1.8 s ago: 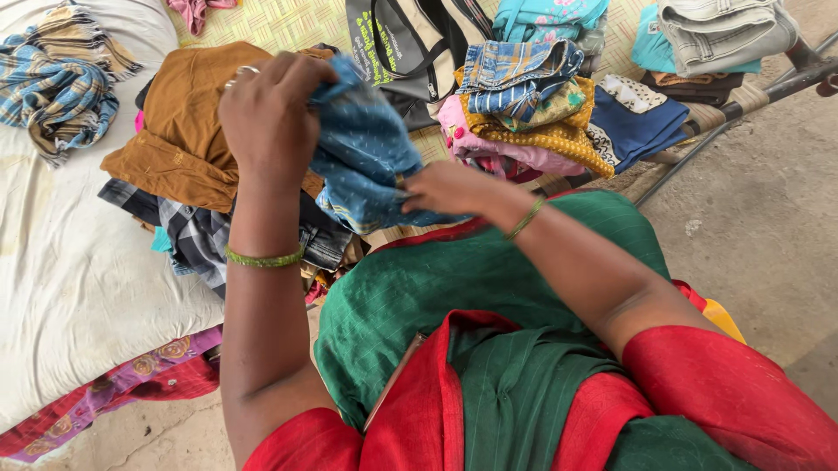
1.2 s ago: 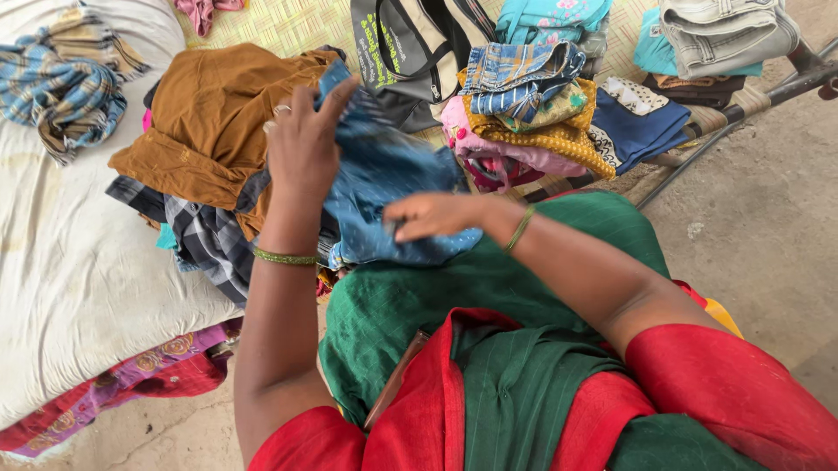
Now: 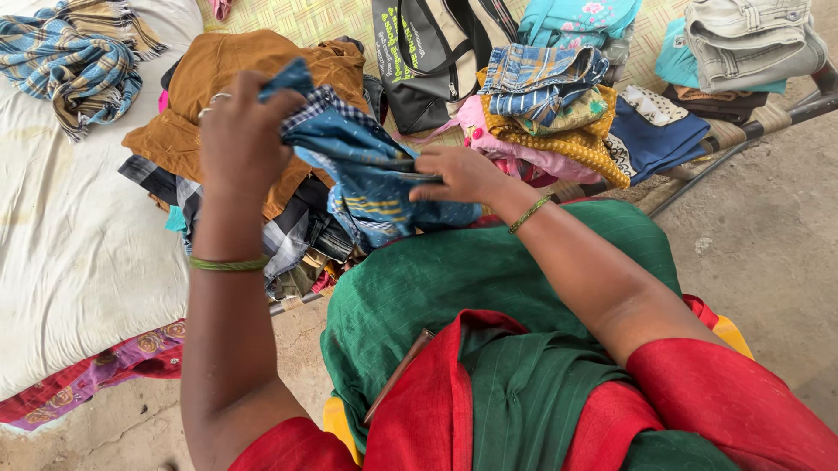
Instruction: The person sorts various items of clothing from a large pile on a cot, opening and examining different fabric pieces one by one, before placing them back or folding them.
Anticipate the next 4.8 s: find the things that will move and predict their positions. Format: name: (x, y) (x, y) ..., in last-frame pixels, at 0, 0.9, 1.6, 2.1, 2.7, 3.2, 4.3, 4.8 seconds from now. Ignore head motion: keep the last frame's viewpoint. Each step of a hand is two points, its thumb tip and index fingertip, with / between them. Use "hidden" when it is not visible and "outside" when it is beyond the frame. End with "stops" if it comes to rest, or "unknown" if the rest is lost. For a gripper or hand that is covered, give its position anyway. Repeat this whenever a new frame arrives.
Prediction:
blue dotted child's pants with checked trim: (367, 167) (327, 150) (379, 167) (454, 193) (507, 185) (428, 174) (394, 169) (386, 183)
left hand: (284, 140)/(292, 108) (183, 96)/(193, 106) (176, 133)/(181, 145) (356, 162)/(359, 113) (448, 180)/(442, 177) (389, 174)/(383, 157) (363, 162)/(334, 123) (338, 148)/(321, 132)
right hand: (415, 190)/(430, 173) (434, 178)/(452, 170) (504, 176)/(531, 153) (538, 167)/(564, 157) (573, 150)/(580, 140) (470, 129)/(427, 143) (442, 176)/(428, 168) (427, 175)/(424, 155)

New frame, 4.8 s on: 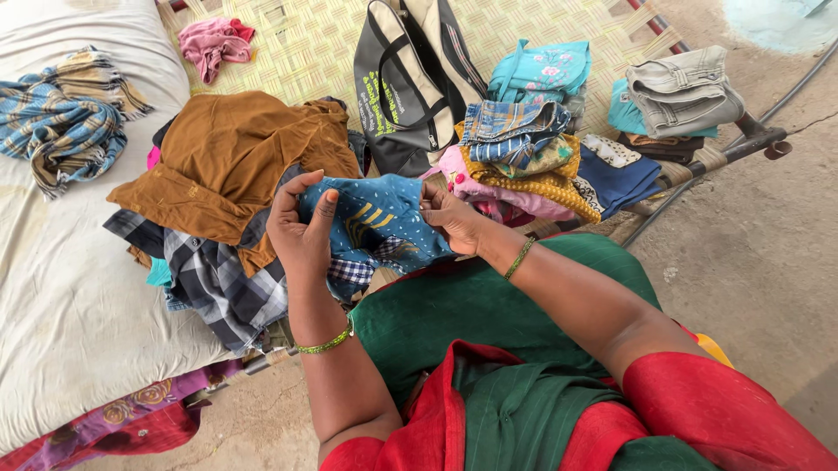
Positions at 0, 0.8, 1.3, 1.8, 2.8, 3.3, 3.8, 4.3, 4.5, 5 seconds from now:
blue dotted child's pants with checked trim: (377, 222) (397, 218) (395, 221) (386, 214) (345, 198) (292, 209) (269, 241) (272, 277) (275, 271) (369, 227)
left hand: (333, 191)/(316, 176) (363, 213)/(353, 208) (348, 204)/(348, 211) (342, 202)/(322, 191) (287, 198)/(290, 185) (222, 218)/(218, 202) (185, 265)/(180, 253) (192, 283)/(182, 270) (192, 266)/(180, 256) (340, 223)/(331, 218)
right hand: (415, 214)/(411, 196) (437, 193)/(430, 184) (431, 197)/(423, 189) (419, 211)/(414, 187) (407, 221)/(411, 175) (408, 232)/(410, 214) (411, 245)/(412, 233) (415, 270)/(392, 277) (418, 284)/(396, 286) (426, 263)/(410, 241)

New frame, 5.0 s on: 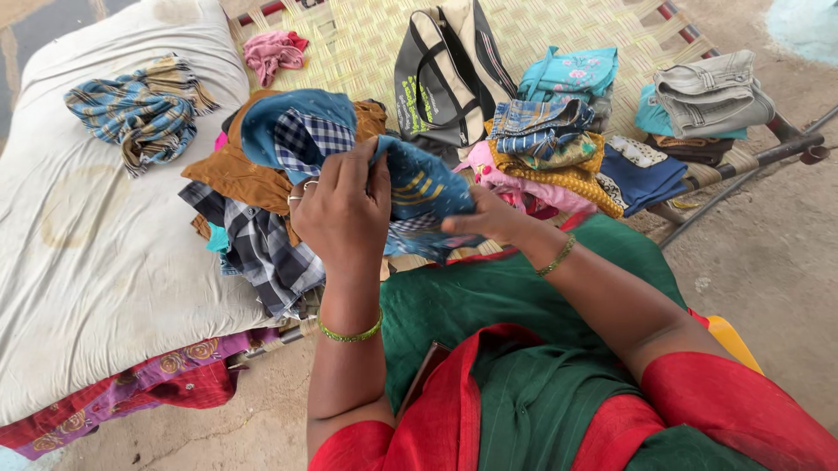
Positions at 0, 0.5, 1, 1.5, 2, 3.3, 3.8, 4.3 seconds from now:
blue dotted child's pants with checked trim: (399, 177) (390, 187) (391, 240) (440, 231) (459, 229) (429, 159) (475, 162) (436, 175)
left hand: (376, 154)/(369, 147) (323, 196)/(327, 180) (312, 233)/(329, 217) (408, 190)/(409, 147) (440, 251)/(440, 216) (412, 181)/(422, 164) (449, 187)/(477, 156) (422, 178)/(451, 170)
right hand: (449, 223)/(436, 206) (454, 197)/(448, 182) (470, 246)/(469, 206) (471, 243)/(453, 242) (475, 264)/(456, 224) (485, 182)/(477, 176) (471, 201)/(476, 159) (461, 229)/(458, 171)

